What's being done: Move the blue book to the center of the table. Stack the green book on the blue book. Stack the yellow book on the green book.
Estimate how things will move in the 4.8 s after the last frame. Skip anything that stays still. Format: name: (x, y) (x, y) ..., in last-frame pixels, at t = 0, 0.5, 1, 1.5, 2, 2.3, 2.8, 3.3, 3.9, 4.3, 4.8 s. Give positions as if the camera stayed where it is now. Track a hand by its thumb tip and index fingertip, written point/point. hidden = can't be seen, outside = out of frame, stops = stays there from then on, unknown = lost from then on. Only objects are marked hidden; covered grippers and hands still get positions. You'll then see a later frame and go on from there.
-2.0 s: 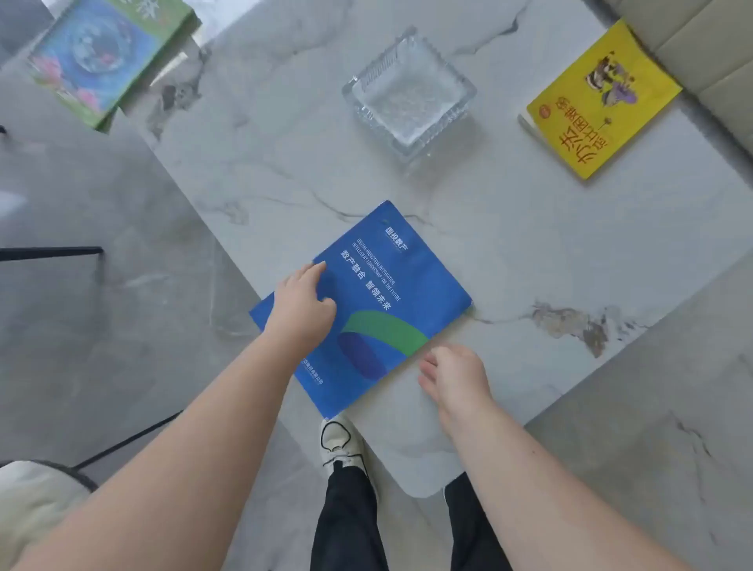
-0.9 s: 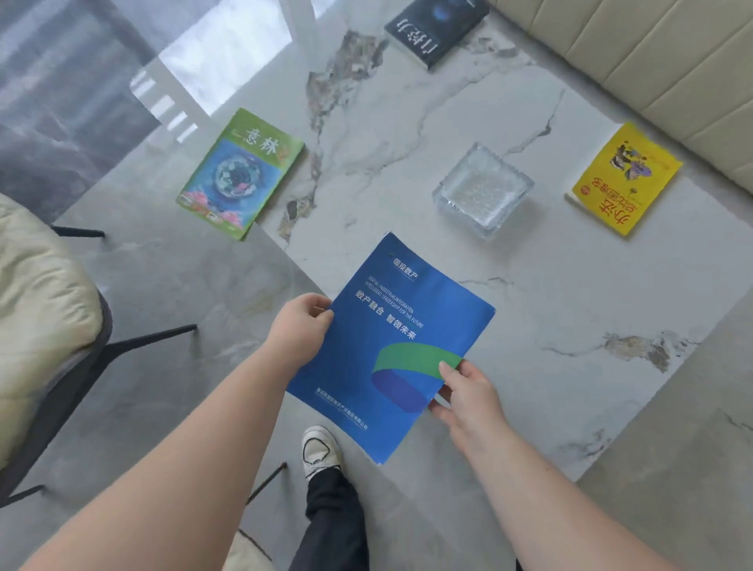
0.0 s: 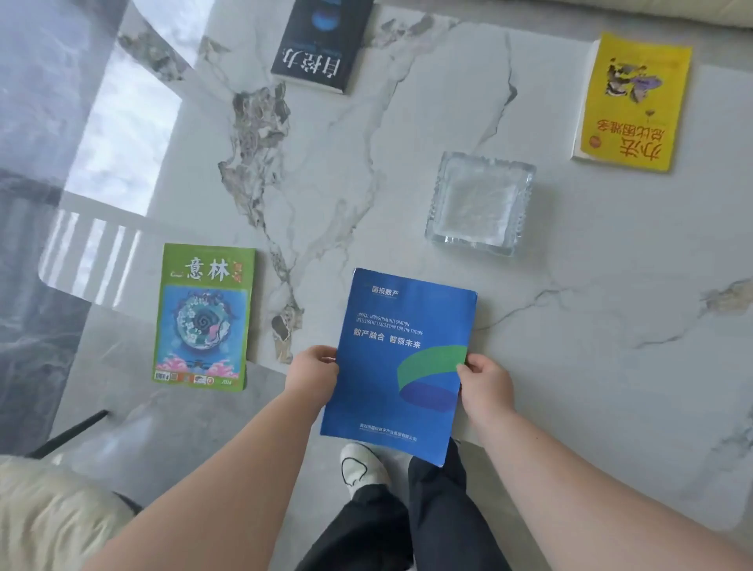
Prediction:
blue book: (400, 363) (421, 293) stops
green book: (205, 316) (205, 316) (214, 320) (349, 348) (404, 375) (393, 363) stops
yellow book: (633, 102) (633, 102) (633, 102) (633, 102) (633, 102) (633, 102) (633, 102) (641, 103) (459, 298) (403, 387) (401, 391)
left hand: (328, 369)/(342, 356) (214, 333)/(230, 328) (157, 322)/(154, 325) (269, 341)/(280, 346) (337, 367)/(341, 368) (347, 317)/(362, 318) (622, 110)/(634, 89) (623, 125)/(614, 116) (426, 247)/(423, 251) (360, 385)/(357, 384) (341, 346)/(339, 349)
right hand: (460, 367)/(452, 361) (418, 363)/(401, 349) (230, 329)/(244, 328) (367, 374)/(363, 389) (445, 400)/(452, 398) (502, 379)/(491, 375) (724, 169)/(723, 153) (689, 135)/(703, 101) (560, 247)/(539, 257) (429, 409)/(438, 396) (435, 381)/(439, 382)

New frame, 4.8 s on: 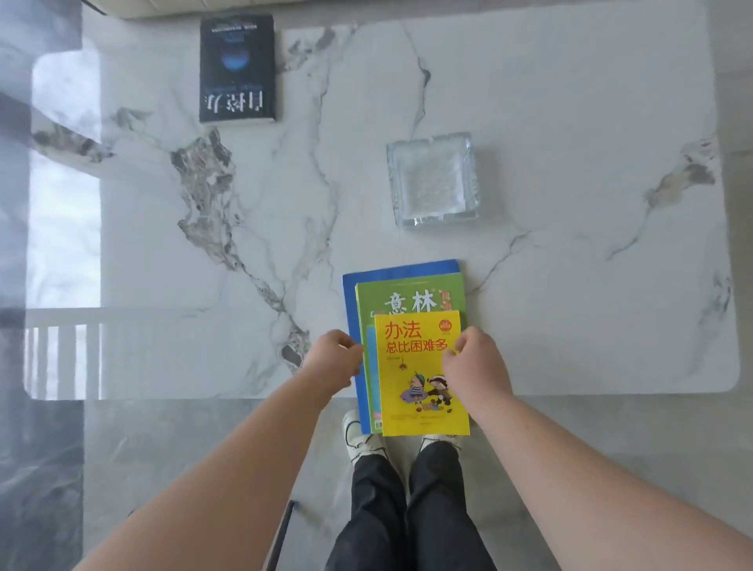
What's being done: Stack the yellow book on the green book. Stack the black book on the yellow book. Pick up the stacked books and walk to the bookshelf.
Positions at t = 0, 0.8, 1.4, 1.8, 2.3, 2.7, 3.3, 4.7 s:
blue book: (398, 272) (398, 272) (398, 272) (398, 272) (398, 272) (398, 272) (420, 336) hidden
yellow book: (421, 372) (421, 372) (421, 372) (421, 372) (421, 372) (421, 372) (463, 343) hidden
black book: (238, 68) (238, 68) (254, 139) (360, 288) (414, 375) (416, 370) (416, 368) hidden
left hand: (357, 348)/(357, 351) (170, 94)/(177, 74) (166, 139)/(175, 114) (336, 249)/(327, 253) (380, 363)/(370, 361) (385, 359)/(353, 365) (386, 356)/(364, 362) unknown
right hand: (451, 348)/(455, 348) (248, 100)/(254, 85) (250, 128)/(243, 116) (373, 207)/(375, 233) (441, 365)/(450, 354) (441, 359)/(482, 356) (442, 357)/(458, 356) unknown

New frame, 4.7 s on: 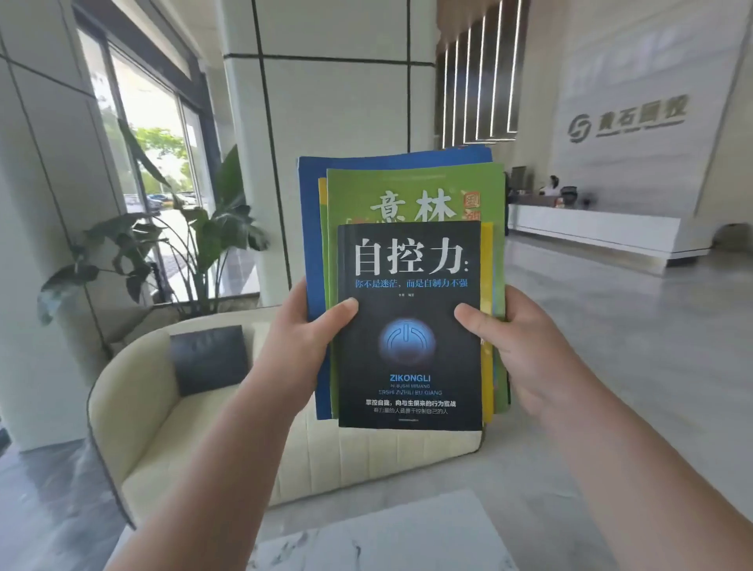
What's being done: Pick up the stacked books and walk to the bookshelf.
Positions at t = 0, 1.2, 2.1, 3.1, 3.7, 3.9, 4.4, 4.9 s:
black book: (409, 326) outside hidden hidden hidden hidden hidden hidden
left hand: (352, 304)/(349, 279) outside unknown

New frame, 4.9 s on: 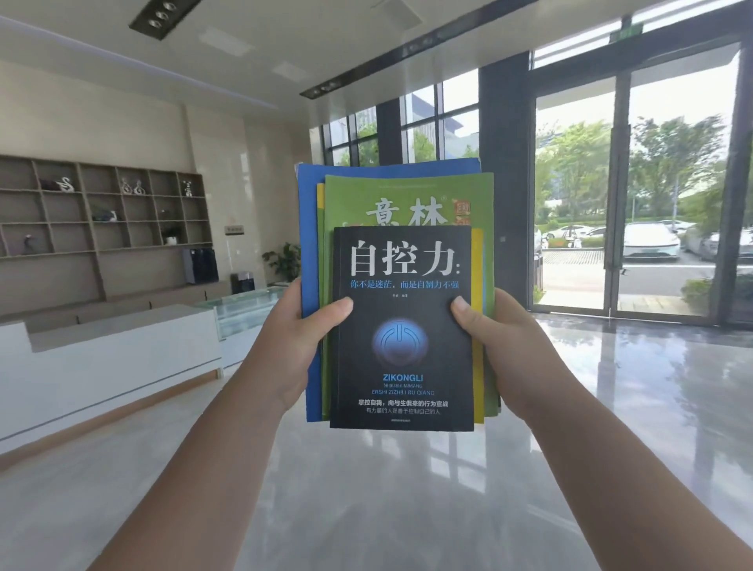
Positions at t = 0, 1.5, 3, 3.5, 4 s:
blue book: (388, 170) (353, 229) (333, 234) stops
green book: (407, 201) (356, 234) (335, 237) stops
yellow book: (478, 287) (369, 250) (342, 245) stops
black book: (402, 328) (356, 257) (335, 249) stops
left hand: (346, 302)/(343, 270) (345, 251)/(344, 246) (330, 245)/(327, 244) stops
right hand: (454, 298)/(448, 292) (365, 252)/(365, 252) (340, 246)/(340, 247) stops

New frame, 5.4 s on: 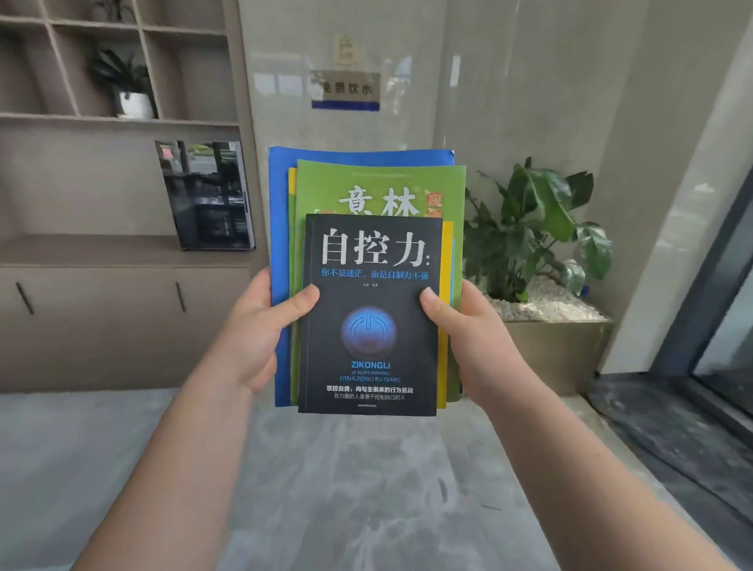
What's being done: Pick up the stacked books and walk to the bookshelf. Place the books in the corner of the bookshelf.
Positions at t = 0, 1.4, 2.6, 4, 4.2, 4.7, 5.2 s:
blue book: (362, 158) (123, 139) outside outside outside outside outside
green book: (380, 191) (135, 151) outside outside outside (2, 208) (0, 209)
yellow book: (446, 283) (173, 179) outside outside outside (10, 205) (1, 223)
black book: (371, 314) (155, 195) outside outside outside (8, 217) (11, 218)
left hand: (319, 286)/(307, 262) (133, 187)/(127, 181) outside outside outside (5, 223)/outside outside/(1, 228)
right hand: (423, 291)/(418, 282) (167, 184)/(161, 183) outside outside (7, 207)/(20, 206) (3, 228)/(14, 221) (4, 228)/(13, 221)

